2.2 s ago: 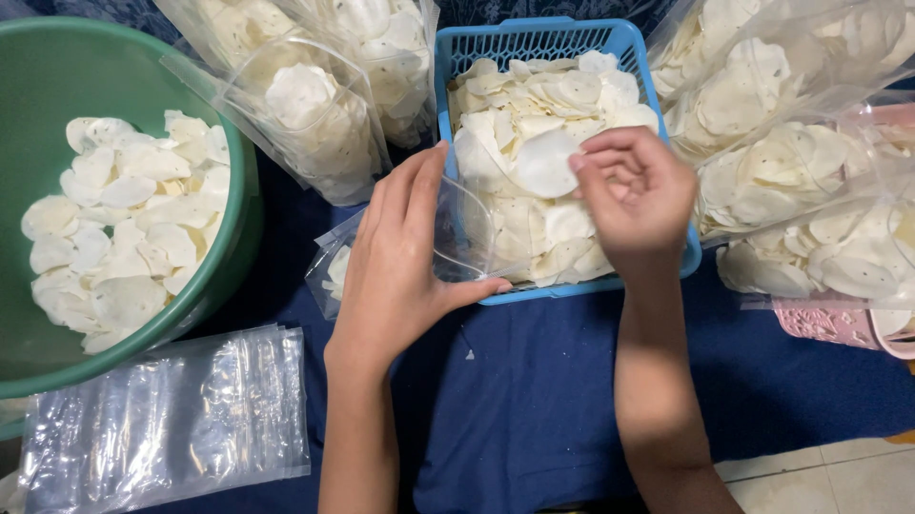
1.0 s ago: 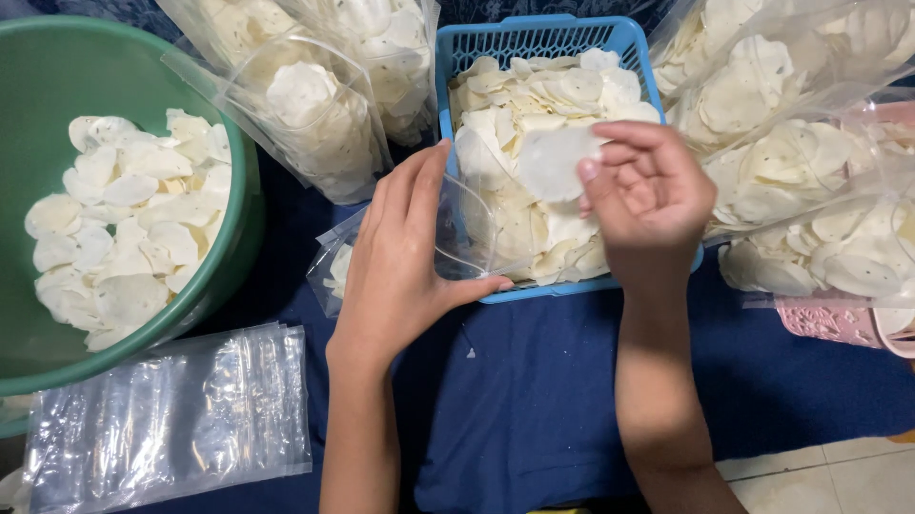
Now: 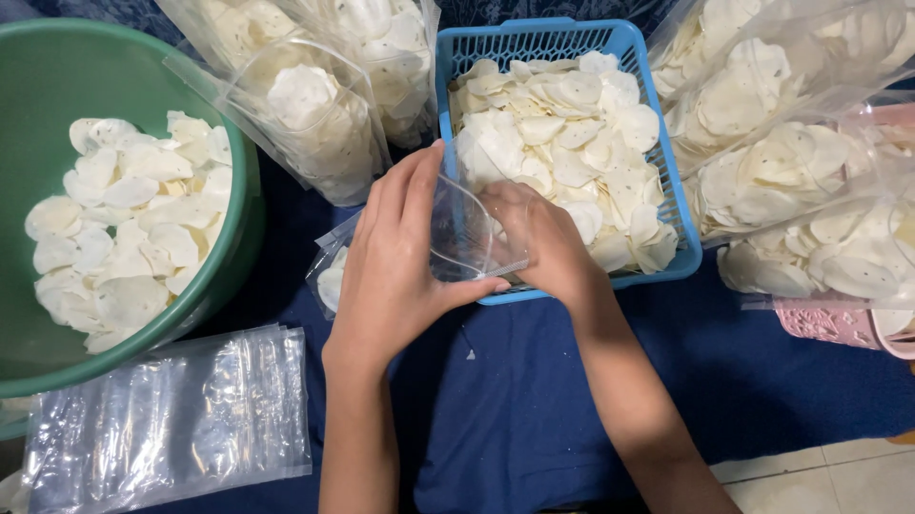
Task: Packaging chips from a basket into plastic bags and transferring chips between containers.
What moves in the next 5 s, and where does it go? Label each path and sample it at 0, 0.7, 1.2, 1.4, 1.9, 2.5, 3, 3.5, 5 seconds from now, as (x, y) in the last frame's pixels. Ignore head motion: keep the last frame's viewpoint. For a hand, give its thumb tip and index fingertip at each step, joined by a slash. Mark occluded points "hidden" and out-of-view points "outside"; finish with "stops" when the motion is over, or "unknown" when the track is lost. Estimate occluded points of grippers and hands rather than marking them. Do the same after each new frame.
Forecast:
oval white chip: hidden hidden (501, 199) (556, 152) hidden hidden hidden hidden hidden
right hand: (486, 243)/(479, 205) (556, 187)/(544, 180) (538, 220)/(526, 202) (574, 159)/(580, 114) (530, 194)/(517, 173) (537, 180)/(540, 159) (522, 196)/(515, 182) (548, 178)/(542, 153) (558, 201)/(547, 183)

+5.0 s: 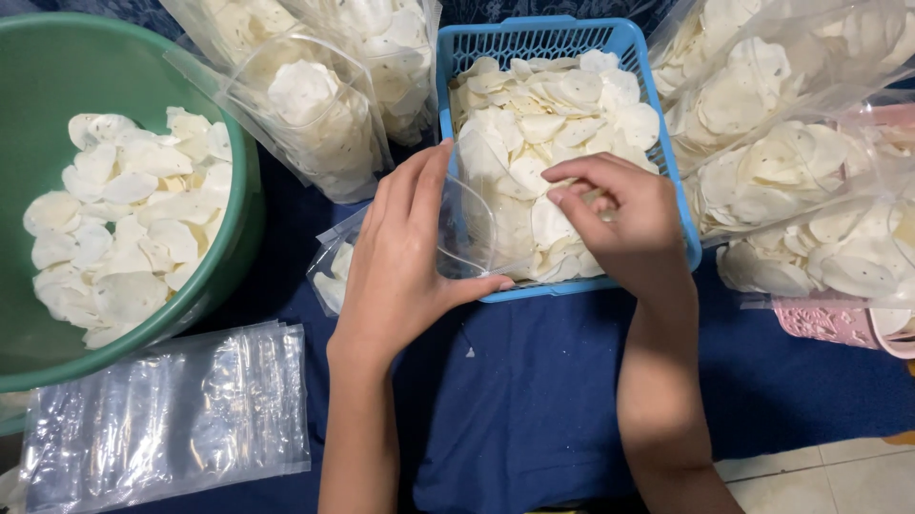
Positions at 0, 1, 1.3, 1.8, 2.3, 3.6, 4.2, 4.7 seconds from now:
round white chip: hidden (542, 208) (575, 140) hidden hidden hidden hidden hidden
right hand: (560, 198)/(549, 180) (520, 214)/(519, 201) (602, 143)/(614, 126) (539, 226)/(536, 186) (549, 183)/(553, 175) (588, 153)/(607, 135) (551, 227)/(554, 212) (574, 171)/(572, 145)

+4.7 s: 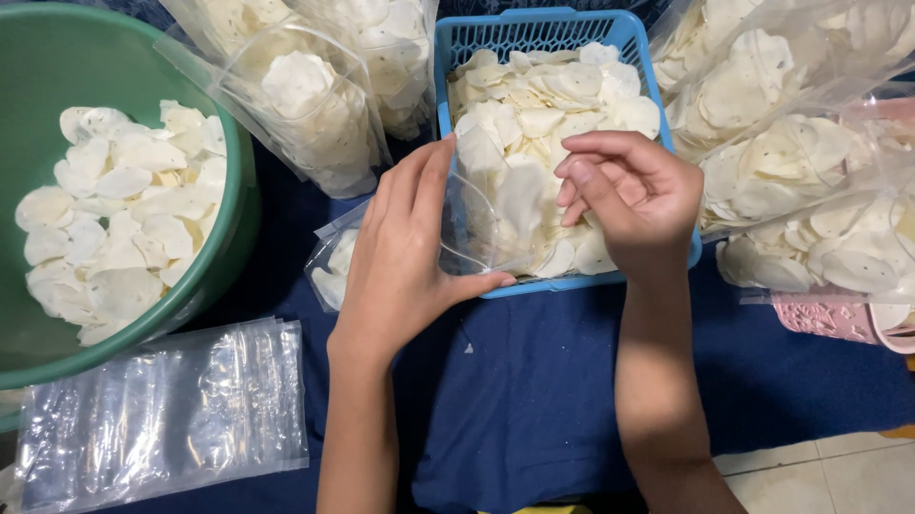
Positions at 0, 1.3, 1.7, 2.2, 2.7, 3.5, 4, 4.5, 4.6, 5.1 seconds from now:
oval white chip: hidden hidden (567, 195) (552, 174) hidden hidden hidden hidden hidden hidden
right hand: (575, 170)/(573, 144) (570, 167)/(568, 157) (554, 211)/(559, 191) (582, 174)/(581, 148) (538, 203)/(526, 152) (573, 174)/(557, 151) (561, 250)/(552, 247) (564, 183)/(563, 165) (562, 189)/(553, 169) (550, 226)/(540, 221)

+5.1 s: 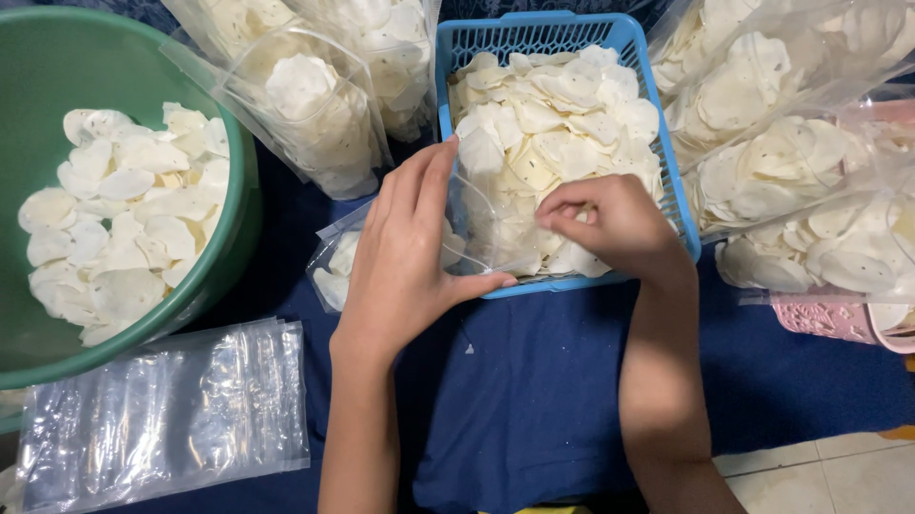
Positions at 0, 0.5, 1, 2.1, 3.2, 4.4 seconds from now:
clear zip bag of chips: (450, 230) (449, 231) (451, 229) (452, 232) (452, 214) (426, 229)
left hand: (511, 286)/(455, 140) (508, 283)/(453, 142) (510, 282)/(455, 142) (509, 284)/(456, 144) (522, 255)/(420, 120) (474, 270)/(351, 234)
right hand: (549, 225)/(540, 220) (574, 186)/(566, 169) (561, 213)/(552, 205) (591, 199)/(586, 180) (621, 165)/(621, 141) (497, 171)/(485, 168)

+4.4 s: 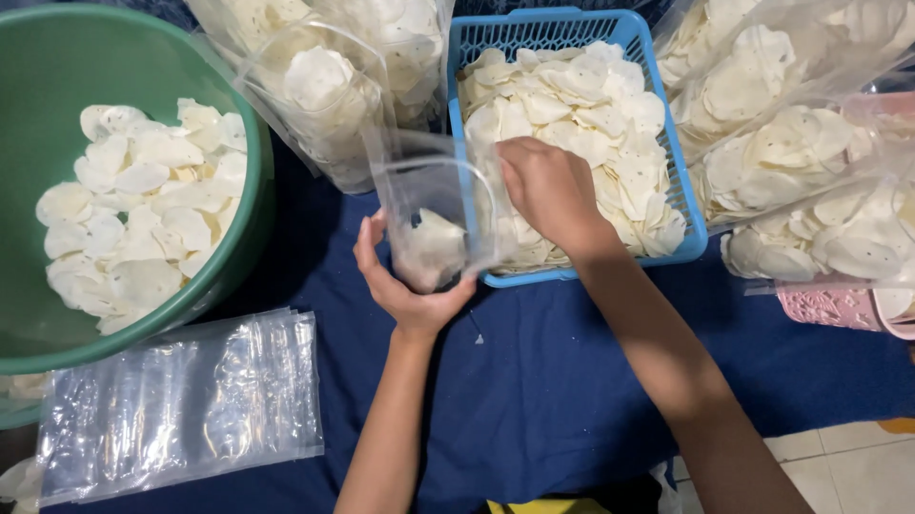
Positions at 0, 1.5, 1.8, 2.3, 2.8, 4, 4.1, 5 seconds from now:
clear zip bag of chips: (436, 217) (452, 203) stops
thin white chip: hidden hidden hidden hidden hidden (521, 110) (488, 136) hidden
left hand: (482, 257)/(363, 221) (494, 255)/(375, 205) (497, 252)/(380, 205) (495, 250)/(388, 201) stops
right hand: (504, 162)/(492, 159) (605, 43)/(591, 31) (548, 61)/(532, 57) (499, 172)/(511, 159) (567, 65)/(575, 34) (525, 78)/(533, 60) (487, 111)/(497, 75) (524, 152)/(528, 157)

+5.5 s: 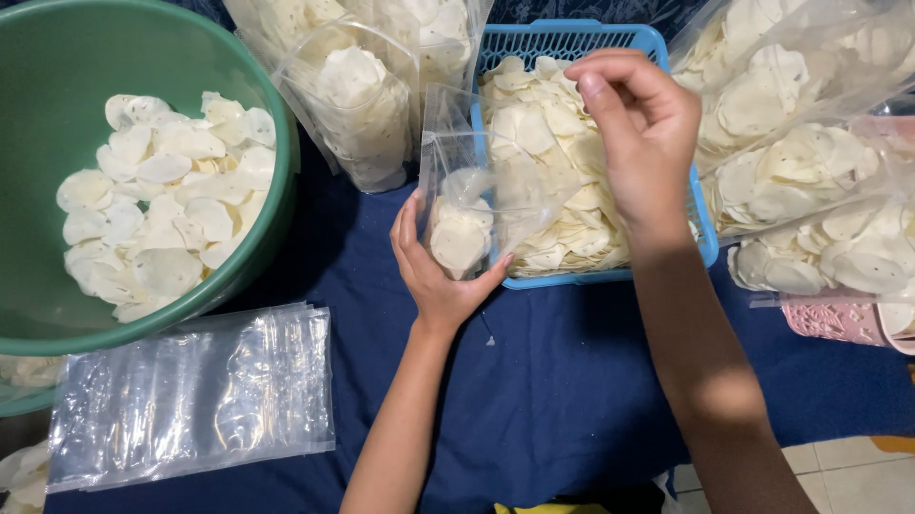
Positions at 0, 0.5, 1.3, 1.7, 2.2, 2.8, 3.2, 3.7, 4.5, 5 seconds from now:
round white chip: hidden hidden hidden hidden hidden hidden hidden hidden (546, 143) (515, 143)
right hand: (583, 82)/(573, 78) (512, 205)/(514, 174) (562, 83)/(560, 73) (533, 156)/(535, 117) (556, 100)/(550, 96) (562, 117)/(561, 94) (533, 140)/(527, 132) (546, 97)/(531, 59) (528, 154)/(539, 137) (551, 87)/(565, 58)

